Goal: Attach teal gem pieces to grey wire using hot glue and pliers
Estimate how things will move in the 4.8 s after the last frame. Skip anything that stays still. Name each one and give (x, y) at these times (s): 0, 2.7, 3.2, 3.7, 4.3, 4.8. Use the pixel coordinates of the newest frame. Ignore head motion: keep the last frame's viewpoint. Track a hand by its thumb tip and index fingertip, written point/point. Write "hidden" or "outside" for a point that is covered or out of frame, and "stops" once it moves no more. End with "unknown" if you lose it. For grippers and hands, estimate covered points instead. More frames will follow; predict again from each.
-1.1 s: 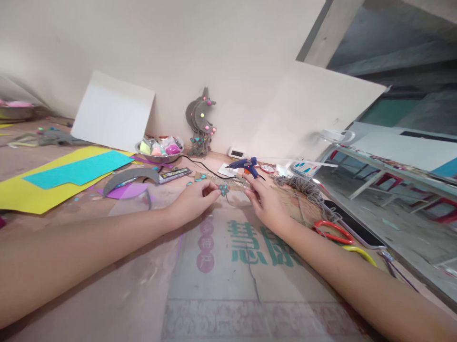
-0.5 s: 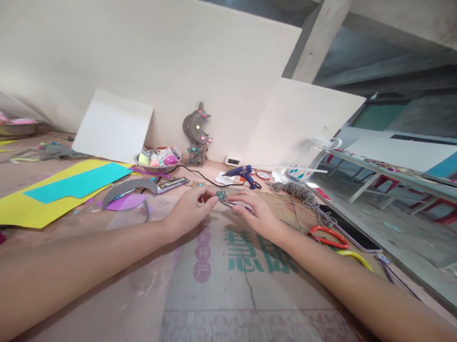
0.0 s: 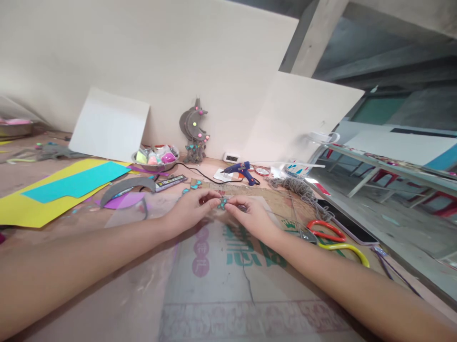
grey flower with teal gems: (223, 203) hidden (173, 211) stops

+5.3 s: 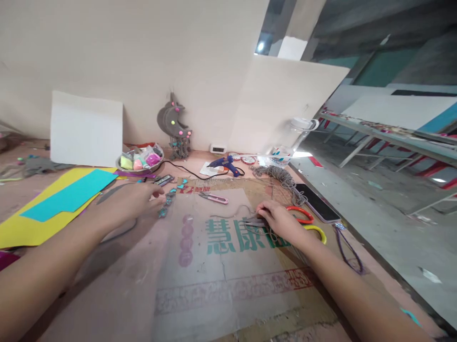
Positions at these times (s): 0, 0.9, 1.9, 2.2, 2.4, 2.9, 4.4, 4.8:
grey yarn strand: (243, 207) (238, 199) (209, 215) (211, 214) (190, 212) (148, 187) (144, 206) (170, 219)
large scissors with red and yellow handles: (287, 222) (287, 222) (287, 222) (287, 222) (285, 227) (282, 223) (301, 228) (298, 226)
right hand: (260, 210)/(258, 214) (261, 190)/(262, 192) (211, 209)/(208, 213) (247, 201)/(238, 195) (288, 217)/(279, 212) (294, 238)/(276, 216) (296, 238)/(296, 222) (294, 223)/(287, 209)

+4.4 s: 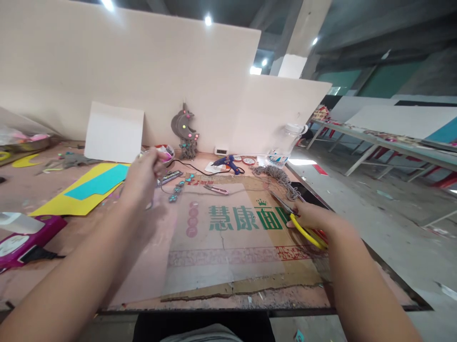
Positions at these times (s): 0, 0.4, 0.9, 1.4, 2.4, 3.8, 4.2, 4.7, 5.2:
grey yarn strand: (163, 185) (183, 196) (207, 209) (201, 195) (204, 211) (199, 198) (204, 198) (200, 204) (199, 201)
small pink thread snips: (216, 189) (216, 189) (216, 189) (216, 189) (210, 186) (202, 175) stops
left hand: (154, 148)/(162, 158) (202, 193)/(204, 206) (201, 196)/(201, 209) (189, 192)/(186, 200) (199, 211)/(198, 215) (194, 199)/(196, 208) (198, 205)/(201, 207) (184, 187)/(187, 188) (172, 177)/(175, 179)
right hand: (288, 224)/(289, 212) (285, 210)/(280, 200) (218, 210)/(213, 211) (272, 179)/(274, 183) (214, 187)/(215, 188) (204, 191)/(204, 196) (211, 184)/(209, 180) (205, 198)/(205, 202) (207, 194)/(204, 198)

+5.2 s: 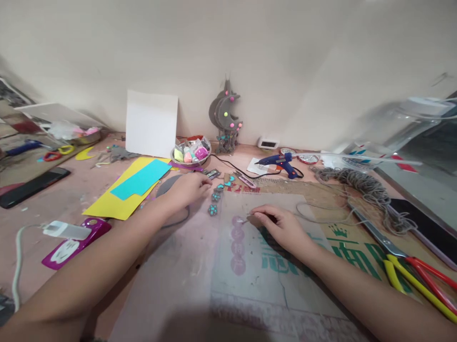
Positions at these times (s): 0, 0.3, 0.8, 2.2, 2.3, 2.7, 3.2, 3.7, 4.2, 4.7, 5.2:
small grey piece with teal gem: (232, 178) (232, 178) (235, 178) (267, 215) (266, 214) (271, 215) (270, 213) (265, 209) stops
grey yarn strand: (244, 220) (246, 218) (247, 217) (273, 213) (272, 213) (274, 214) (276, 213) (284, 218) (281, 220) (275, 230) (275, 230)
left hand: (210, 185)/(213, 185) (227, 176)/(229, 176) (234, 178)/(234, 177) (269, 214)/(270, 210) (268, 212)/(271, 210) (274, 216)/(273, 224) (271, 212)/(273, 214) (267, 206)/(265, 207) stops
right hand: (257, 213)/(252, 217) (255, 211)/(252, 218) (256, 209)/(251, 213) (283, 217)/(276, 217) (283, 216)/(276, 216) (280, 220)/(274, 218) (286, 215)/(280, 215) (300, 218)/(293, 217) (302, 208)/(295, 203) (293, 176)/(296, 162) (281, 170)/(284, 169)

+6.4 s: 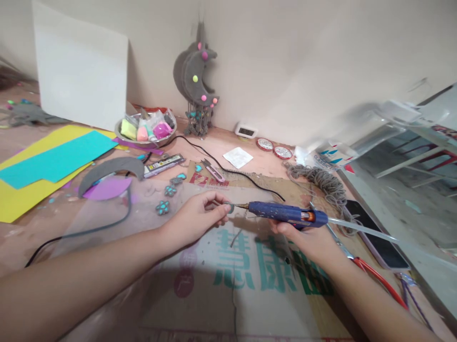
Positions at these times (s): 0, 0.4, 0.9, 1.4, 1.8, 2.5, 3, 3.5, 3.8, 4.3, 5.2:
small grey piece with teal gem: (231, 207) (231, 208) (231, 208) (231, 208) (231, 209) (229, 203) (228, 194) (227, 194) (229, 199) (227, 206) (228, 205)
blue hot glue gun: (287, 214) (286, 213) (285, 214) (287, 214) (286, 214) (287, 212) (298, 205) (296, 205) (295, 206) (293, 211) (288, 214)
left hand: (232, 207)/(228, 208) (232, 208)/(228, 209) (232, 208)/(229, 209) (232, 208)/(228, 209) (232, 208)/(228, 210) (228, 198)/(227, 204) (228, 192)/(226, 198) (228, 191)/(226, 198) (231, 195)/(225, 201) (230, 198)/(224, 204) (231, 199)/(227, 202)
right hand: (274, 220)/(276, 227) (273, 221)/(275, 223) (272, 220)/(273, 222) (273, 220)/(276, 225) (274, 221)/(275, 224) (276, 219)/(278, 228) (290, 211)/(279, 221) (286, 213)/(279, 225) (284, 214)/(279, 228) (282, 218)/(280, 232) (274, 220)/(273, 220)

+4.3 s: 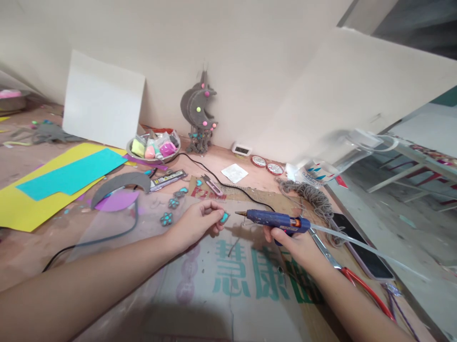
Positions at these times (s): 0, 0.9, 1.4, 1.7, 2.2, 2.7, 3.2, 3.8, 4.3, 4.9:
blue hot glue gun: (278, 220) (275, 223) (276, 224) (276, 224) (276, 224) (276, 225) (273, 224) (296, 205) (275, 173) (255, 169)
right hand: (271, 227)/(272, 241) (266, 230)/(266, 231) (267, 229)/(263, 225) (267, 230)/(263, 229) (266, 230)/(263, 230) (265, 230)/(260, 228) (266, 229)/(261, 224) (286, 210)/(276, 216) (268, 179)/(267, 178) (252, 176)/(256, 177)

